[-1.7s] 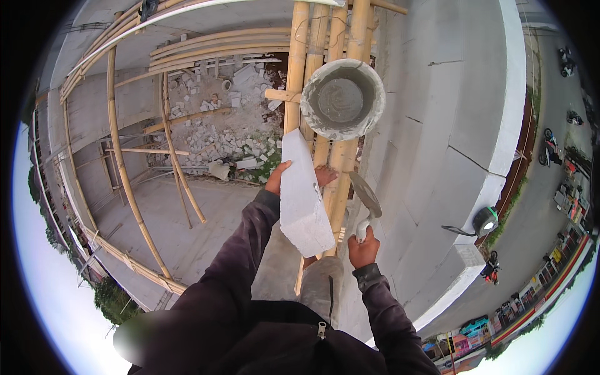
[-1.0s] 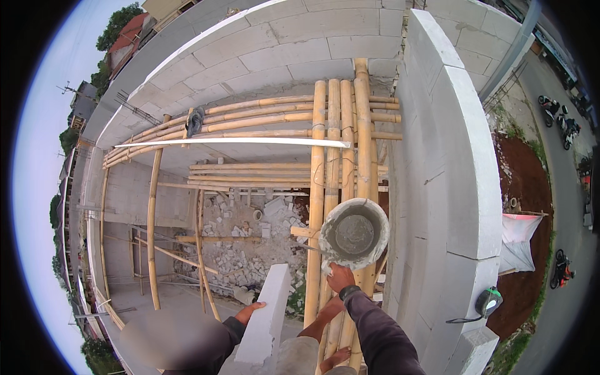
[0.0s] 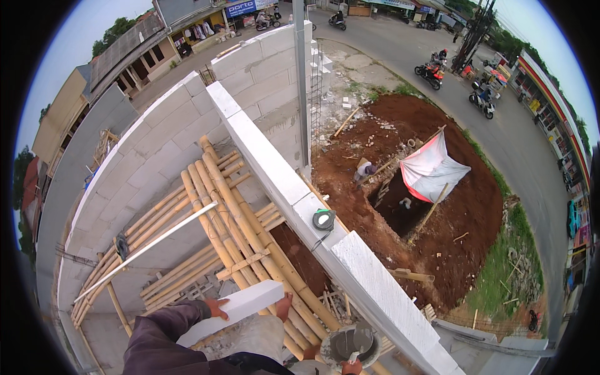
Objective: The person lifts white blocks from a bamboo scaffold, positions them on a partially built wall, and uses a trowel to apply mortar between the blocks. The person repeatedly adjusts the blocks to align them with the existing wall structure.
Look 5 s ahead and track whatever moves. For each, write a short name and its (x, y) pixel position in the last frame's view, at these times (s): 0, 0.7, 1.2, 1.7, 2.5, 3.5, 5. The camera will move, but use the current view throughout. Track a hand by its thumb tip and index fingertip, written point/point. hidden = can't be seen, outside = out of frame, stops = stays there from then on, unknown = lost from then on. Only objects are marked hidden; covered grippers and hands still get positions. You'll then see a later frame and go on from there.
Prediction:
long white concrete block: (234, 309) (290, 330) (308, 335) (345, 343) outside outside (345, 363)
mortar bucket: (351, 347) outside outside outside outside stops
steel masonry trowel: (359, 347) outside outside outside outside outside outside
left hand: (229, 320)/(227, 300) (267, 336)/(278, 311) (280, 329)/(296, 309) (312, 335)/(332, 317) outside/(366, 358) (353, 373)/(365, 356) (323, 361)/(334, 340)
right hand: (342, 359)/(348, 359) outside outside outside outside outside outside

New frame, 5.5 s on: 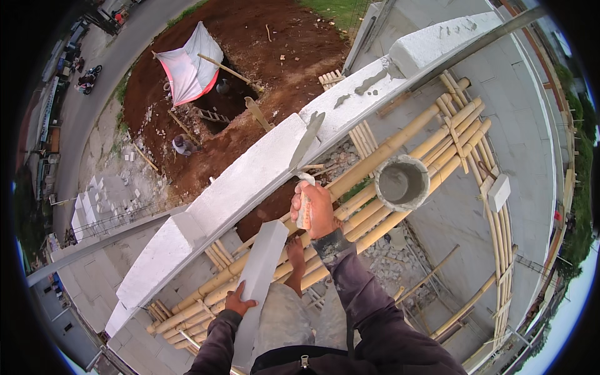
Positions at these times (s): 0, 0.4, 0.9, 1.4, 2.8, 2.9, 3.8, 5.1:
long white concrete block: (258, 289) (277, 269) (340, 222) (365, 192) (432, 177) stops
mortar bucket: (402, 183) (402, 183) (402, 183) (418, 187) (424, 222) (427, 218) (412, 213) (387, 192)
steel masonry trowel: (304, 159) (314, 169) (431, 184) (446, 194) (459, 244) (463, 240) (447, 216) (420, 220)
left hand: (257, 304)/(242, 281) (269, 291)/(255, 265) (301, 263)/(292, 232) (330, 206)/(326, 200) (404, 200)/(397, 196) (404, 211)/(398, 205) (396, 248)/(391, 235) (373, 219)/(372, 205)
right hand: (305, 182)/(299, 190) (317, 198)/(319, 204) (420, 202)/(429, 198) (436, 207)/(437, 204) (445, 259)/(448, 259) (450, 258)/(453, 257) (453, 244)/(460, 241) (435, 250)/(434, 239)

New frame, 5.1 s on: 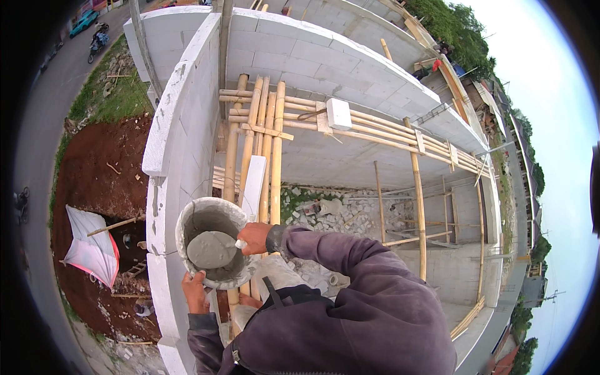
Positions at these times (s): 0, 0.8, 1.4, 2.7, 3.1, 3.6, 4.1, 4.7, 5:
mortar bucket: (214, 242) (225, 271) (231, 296) (214, 278) (211, 271) (214, 268) (205, 252) (224, 263) (227, 270)
steel masonry trowel: (221, 248) (150, 186) (162, 284) (177, 233) (222, 261) (230, 274) (210, 233) (162, 171) (161, 155)
left hand: (201, 272)/(199, 265) (231, 292)/(227, 289) (245, 311)/(242, 310) (225, 299)/(221, 295) (220, 289)/(216, 286) (214, 292)/(211, 287) (209, 275)/(206, 271) (232, 285)/(228, 283) (237, 291)/(232, 289)
right hand: (247, 251)/(247, 243) (164, 181)/(166, 173) (175, 278)/(170, 272) (194, 234)/(192, 226) (226, 252)/(226, 247) (243, 269)/(241, 263) (227, 226)/(226, 219) (168, 161)/(178, 162) (167, 145)/(177, 145)

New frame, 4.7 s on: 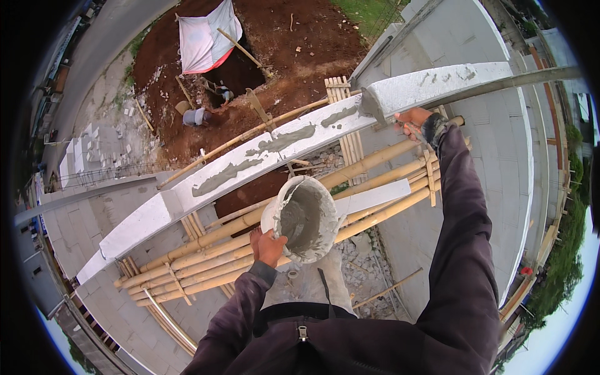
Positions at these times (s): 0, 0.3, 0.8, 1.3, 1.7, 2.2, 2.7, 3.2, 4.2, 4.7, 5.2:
long white concrete block: (369, 199) (369, 199) (369, 199) (369, 199) (369, 199) (369, 199) (369, 199) (378, 195) (365, 184) (220, 105) (195, 111)
mortar bucket: (302, 219) (294, 223) (292, 222) (268, 236) (266, 228) (286, 220) (353, 235) (380, 245) (368, 221) (373, 216) (374, 215)
steel masonry trowel: (379, 110) (401, 105) (345, 126) (279, 158) (246, 172) (298, 227) (348, 238) (373, 247) (357, 223) (361, 219) (362, 218)
left hand: (282, 239)/(281, 231) (278, 244)/(274, 236) (274, 247)/(270, 237) (255, 255)/(255, 250) (240, 252)/(241, 246) (261, 237)/(264, 233) (337, 233)/(340, 227) (353, 212)/(357, 191) (376, 197)/(389, 168) (393, 191)/(424, 155) (272, 137)/(285, 93)
right hand: (395, 116)/(399, 128) (419, 111)/(422, 124) (350, 139)/(342, 147) (279, 166)/(272, 175) (240, 185)/(235, 192) (299, 253)/(303, 256) (397, 245)/(407, 246) (398, 265)/(396, 272) (399, 235)/(394, 241) (409, 229)/(403, 232) (410, 225)/(405, 227)

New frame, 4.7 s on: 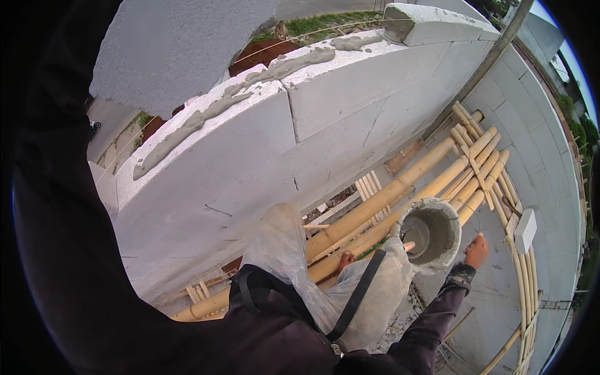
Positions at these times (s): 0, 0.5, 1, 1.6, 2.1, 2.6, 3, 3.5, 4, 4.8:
long white concrete block: (183, 42) (146, 57) (223, 17) (249, 25) (263, 30) outside outside outside hidden (258, 31)
left hand: outside outside (229, 14)/outside (236, 31)/outside (243, 41)/outside outside unknown
right hand: (481, 234)/(474, 242) (480, 228)/(473, 235) (474, 226)/(480, 226) (468, 219)/(474, 214) (479, 204)/(488, 201) unknown

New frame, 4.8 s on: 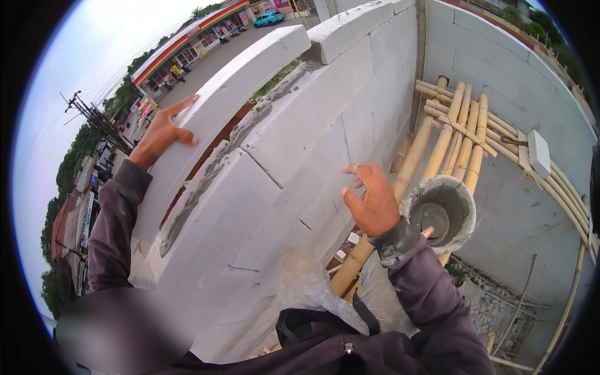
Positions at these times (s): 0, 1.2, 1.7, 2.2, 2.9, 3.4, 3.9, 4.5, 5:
long white concrete block: (206, 114) (226, 115) (228, 122) (225, 129) (232, 122) (235, 125) (233, 123) (232, 127) (225, 151)
left hand: (192, 141)/(198, 96) (205, 147)/(211, 105) (213, 151)/(216, 108) (212, 153)/(215, 110) (212, 151)/(213, 107) (215, 152)/(217, 111) (216, 153)/(217, 110) (216, 153)/(219, 111) (200, 142)/(200, 110)
right hand: (348, 191)/(347, 168) (344, 194)/(343, 176) (346, 194)/(341, 176) (345, 193)/(341, 175) (338, 193)/(336, 178) (325, 55)/(329, 57) (317, 58)/(325, 57) (304, 51)/(318, 66) (294, 53)/(315, 60)

